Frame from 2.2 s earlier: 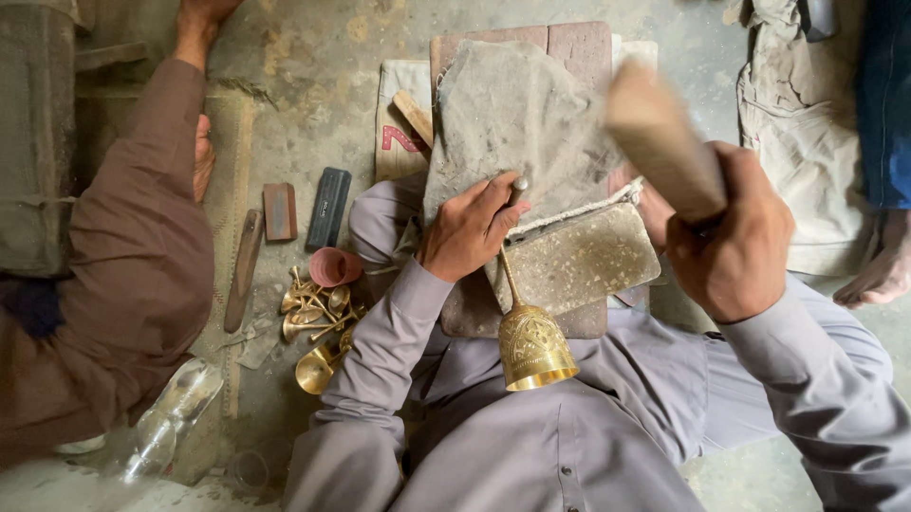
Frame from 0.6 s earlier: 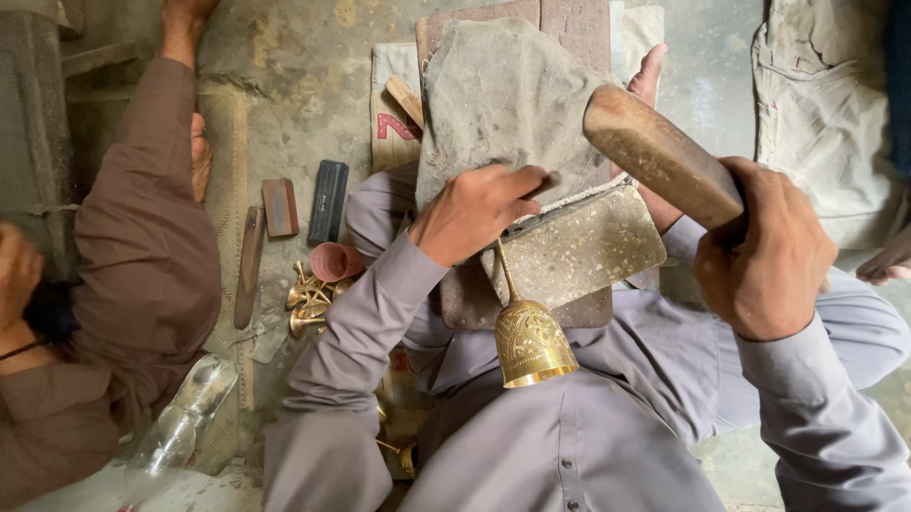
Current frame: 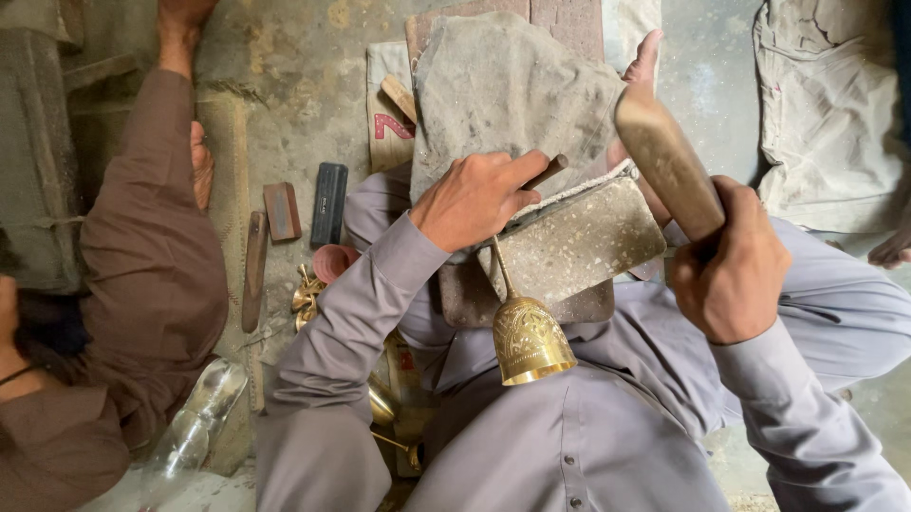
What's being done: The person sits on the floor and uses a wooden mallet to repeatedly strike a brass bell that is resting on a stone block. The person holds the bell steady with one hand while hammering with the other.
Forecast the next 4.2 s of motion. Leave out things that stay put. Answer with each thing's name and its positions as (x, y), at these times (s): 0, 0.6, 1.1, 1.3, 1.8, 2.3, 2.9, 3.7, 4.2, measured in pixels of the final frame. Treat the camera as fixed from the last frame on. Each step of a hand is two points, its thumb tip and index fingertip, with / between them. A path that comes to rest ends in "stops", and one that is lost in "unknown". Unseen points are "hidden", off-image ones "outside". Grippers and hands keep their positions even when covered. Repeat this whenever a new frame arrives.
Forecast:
wooden mallet stick: (683, 185) (758, 146) (692, 161) (705, 176) (710, 149) (691, 181) (695, 176) (686, 222) (681, 189)
small metal chisel: (544, 172) (532, 167) (533, 164) (538, 164) (539, 164) (542, 166) (540, 167) (511, 158) (484, 189)
left hand: (537, 198)/(536, 165) (536, 193)/(528, 154) (535, 191)/(529, 153) (538, 191)/(531, 154) (537, 192)/(534, 155) (539, 193)/(535, 159) (534, 195)/(538, 156) (523, 182)/(526, 139) (505, 197)/(489, 164)
right hand: (707, 237)/(705, 187) (719, 210)/(744, 160) (718, 198)/(711, 145) (731, 196)/(714, 154) (720, 208)/(715, 158) (723, 218)/(716, 173) (717, 245)/(712, 188) (707, 268)/(713, 214) (711, 218)/(717, 185)

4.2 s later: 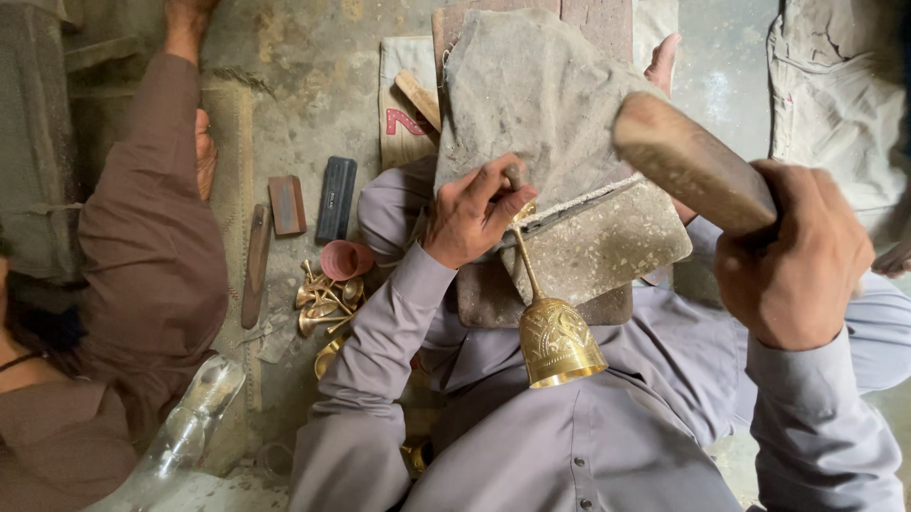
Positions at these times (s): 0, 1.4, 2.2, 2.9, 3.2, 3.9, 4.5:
wooden mallet stick: (719, 185) (723, 171) (700, 140) (709, 163) (705, 159) (675, 146) (682, 172)
small metal chisel: (512, 182) (522, 184) (526, 176) (524, 186) (527, 179) stops
left hand: (533, 191)/(519, 156) (538, 191)/(530, 165) (538, 190)/(529, 161) (540, 189)/(525, 164) (542, 190)/(526, 169) (543, 192)/(522, 182) (545, 193)/(533, 171)
right hand: (749, 215)/(757, 182) (709, 189)/(714, 131) (700, 165)/(711, 114) (707, 167)/(726, 143) (696, 165)/(732, 148) (715, 182)/(725, 137) (722, 201)/(716, 147)

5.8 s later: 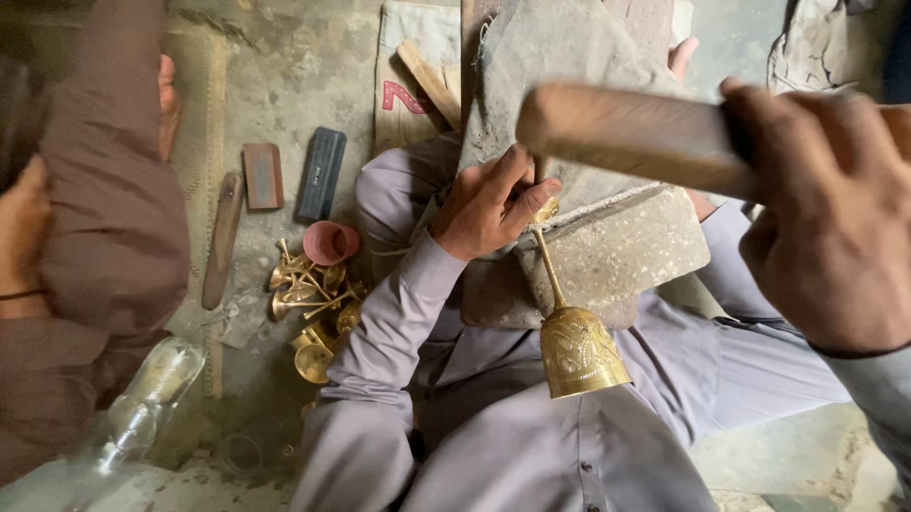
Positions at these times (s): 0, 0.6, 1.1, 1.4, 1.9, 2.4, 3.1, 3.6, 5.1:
wooden mallet stick: (712, 148) (698, 128) (702, 163) (682, 159) (685, 135) (676, 178) (690, 365) (669, 348) (798, 176)
small metal chisel: (541, 171) (538, 165) (535, 177) (541, 169) (544, 171) (537, 188) (449, 229) (441, 247) (562, 190)
left hand: (554, 187)/(540, 163) (547, 187)/(538, 158) (550, 191)/(545, 152) (547, 192)/(541, 154) (549, 193)/(546, 155) (552, 200)/(554, 147) (465, 231)/(457, 218) (465, 255)/(452, 239) (569, 203)/(569, 173)
right hand: (784, 175)/(752, 101) (751, 160)/(738, 102) (756, 185)/(736, 118) (761, 202)/(733, 119) (765, 195)/(722, 113) (751, 227)/(731, 146) (660, 412)/(683, 339) (625, 389)/(632, 357) (747, 210)/(747, 187)

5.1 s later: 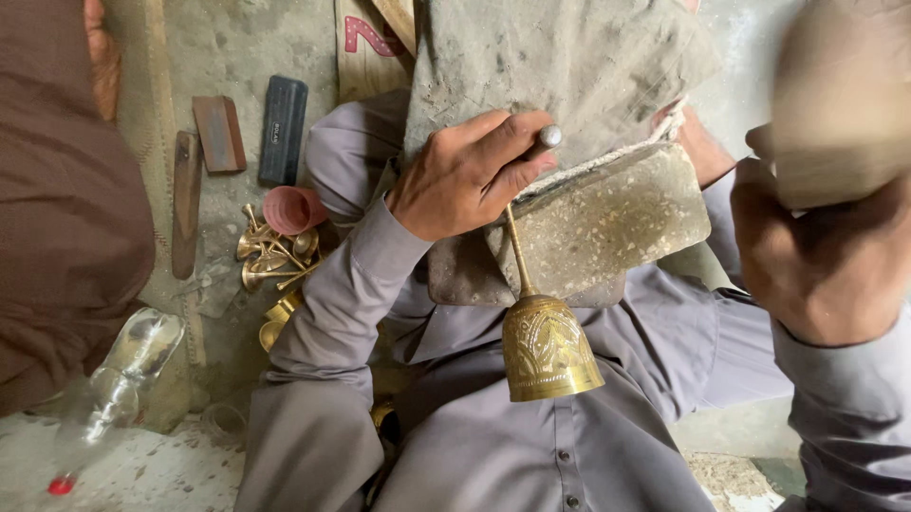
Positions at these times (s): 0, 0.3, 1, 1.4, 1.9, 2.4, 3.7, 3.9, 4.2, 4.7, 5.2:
wooden mallet stick: (843, 128) (780, 128) (845, 102) (784, 118) (740, 131) (751, 147) (822, 80) (761, 86) (713, 96) (727, 110) (699, 168)
small metal chisel: (538, 148) (538, 150) (544, 142) (543, 143) (539, 148) (492, 128) (534, 136) (532, 136) (536, 133) (533, 131) (534, 141)
left hand: (547, 165)/(547, 126) (547, 167)/(545, 129) (554, 165)/(552, 125) (554, 167)/(552, 123) (554, 164)/(551, 128) (524, 150)/(508, 112) (541, 165)/(539, 116) (541, 165)/(540, 117) (540, 163)/(536, 122) (542, 164)/(540, 112) (543, 164)/(537, 136)
right hand: (768, 173)/(771, 144) (762, 162)/(776, 126) (759, 161)/(779, 122) (784, 158)/(778, 133) (794, 149)/(785, 101) (803, 189)/(815, 142) (803, 150)/(777, 59) (803, 152)/(791, 59) (813, 158)/(801, 61) (808, 205)/(781, 107) (789, 192)/(780, 116)

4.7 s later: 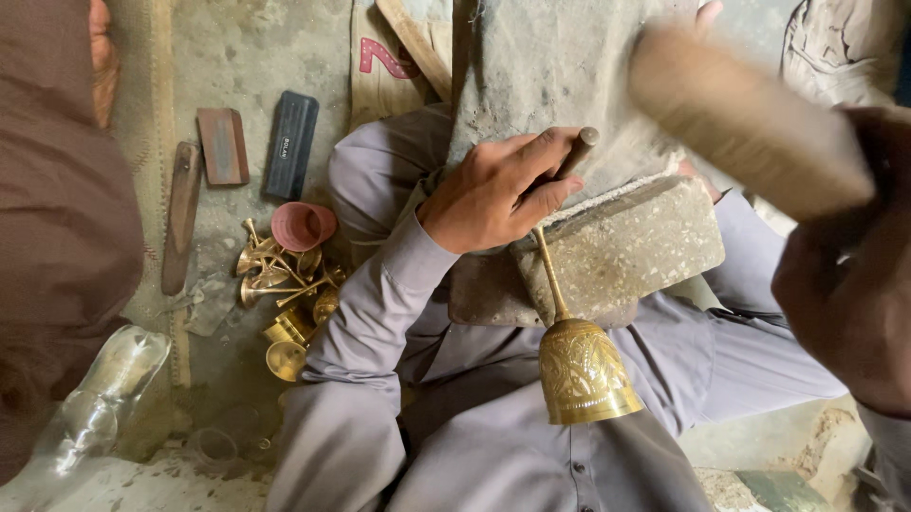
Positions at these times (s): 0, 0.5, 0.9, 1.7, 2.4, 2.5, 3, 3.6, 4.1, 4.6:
wooden mallet stick: (783, 142) (751, 194) (741, 295) (625, 328) stops
small metal chisel: (574, 155) (571, 164) (527, 119) (501, 110) (509, 111) (509, 109) (508, 111) (508, 105) (519, 101) (518, 100)
left hand: (580, 186)/(581, 138) (580, 186)/(573, 159) (551, 135)/(537, 106) (533, 129)/(515, 99) (536, 131)/(520, 99) (539, 130)/(523, 97) (538, 130)/(522, 101) (537, 123)/(521, 91) (550, 114)/(534, 85) (549, 120)/(531, 91)
right hand: (839, 229)/(824, 142) (821, 218)/(819, 149) (705, 291)/(743, 282) (757, 10)/outside (762, 8)/outside (763, 3)/outside outside outside outside (753, 8)/outside

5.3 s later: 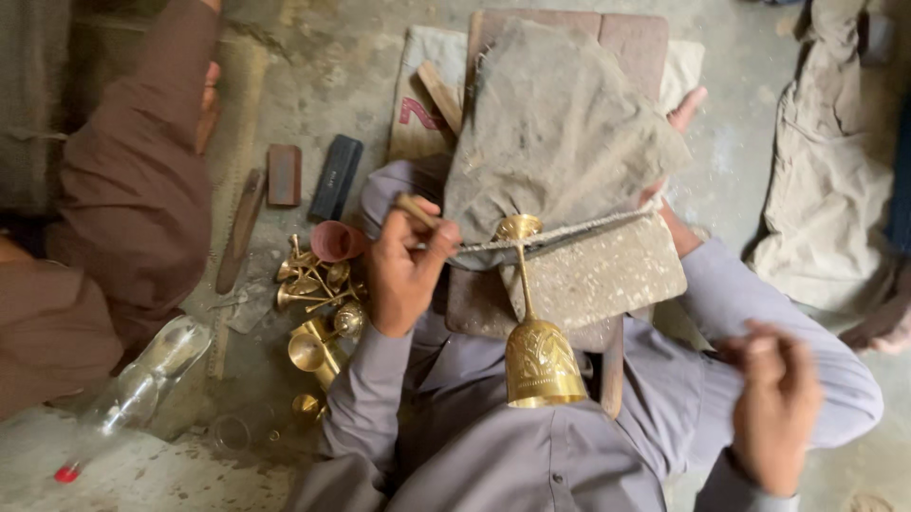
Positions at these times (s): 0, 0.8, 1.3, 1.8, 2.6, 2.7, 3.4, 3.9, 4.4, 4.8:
wooden mallet stick: (612, 370) (638, 367) (679, 355) (812, 252) (710, 206) (710, 205) (713, 205) (711, 199) (699, 197) (712, 199)
small metal chisel: (423, 216) (493, 207) (489, 204) (504, 200) (513, 215) (514, 208) (508, 222) stops
left hand: (449, 224)/(437, 211) (509, 220)/(495, 192) (509, 220)/(491, 185) (523, 212)/(511, 179) (536, 219)/(524, 197) stops
right hand: (762, 343)/(742, 329) (618, 340)/(633, 326) (663, 350)/(687, 326) (758, 311)/(842, 284) (725, 213)/(715, 153) (717, 211)/(713, 144) (712, 201)/(698, 154) (712, 193)/(704, 155) (707, 189)/(694, 143) (714, 191)/(704, 143)

